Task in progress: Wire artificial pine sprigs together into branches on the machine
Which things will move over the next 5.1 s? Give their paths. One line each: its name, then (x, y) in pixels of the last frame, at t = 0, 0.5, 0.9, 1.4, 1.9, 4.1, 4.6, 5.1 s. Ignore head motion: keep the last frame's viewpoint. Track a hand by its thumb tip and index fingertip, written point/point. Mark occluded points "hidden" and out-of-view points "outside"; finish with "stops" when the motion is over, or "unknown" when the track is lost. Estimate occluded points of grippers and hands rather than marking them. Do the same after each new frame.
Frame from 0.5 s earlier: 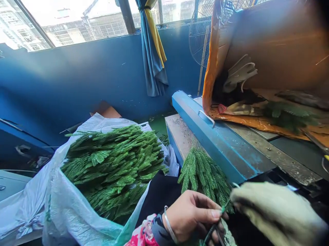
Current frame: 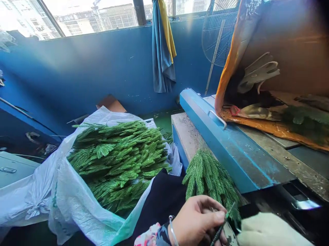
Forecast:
pine branch with wire-wrapped stem: (220, 229) (233, 237) (224, 233) (245, 236) (254, 245) (230, 238) (225, 233) (224, 231)
left hand: (230, 217)/(231, 220) (242, 227)/(236, 233) (240, 227)/(234, 232) (253, 237)/(243, 236) outside (244, 225)/(237, 212) (229, 207)/(228, 206) (226, 209)/(221, 205)
right hand: (238, 238)/outside (240, 234)/outside (243, 242)/outside (246, 240)/outside (258, 237)/outside (267, 234)/(258, 218) (230, 197)/(226, 202) (237, 205)/(233, 192)

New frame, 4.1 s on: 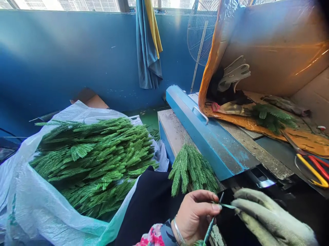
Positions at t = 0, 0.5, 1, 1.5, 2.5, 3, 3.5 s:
pine branch with wire-wrapped stem: (211, 226) (206, 222) (206, 220) (210, 220) (216, 220) (212, 223) (197, 224)
left hand: (222, 212)/(217, 201) (210, 197)/(209, 197) (208, 199)/(203, 197) (210, 205)/(204, 203) (211, 204)/(210, 200) (219, 215)/(219, 217) (200, 194)/(202, 198)
right hand: (240, 217)/(233, 203) (211, 188)/(208, 192) (217, 194)/(214, 183) (213, 201)/(211, 199) unknown

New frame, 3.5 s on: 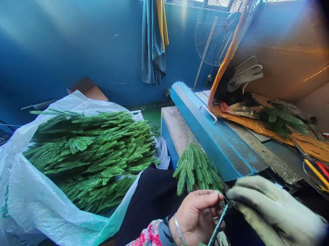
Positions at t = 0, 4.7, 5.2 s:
bunch of green pine sprigs: (197, 169) (200, 170) (237, 181)
right hand: (241, 209)/(230, 196) (200, 154)/(203, 149) (238, 186)/(235, 171)

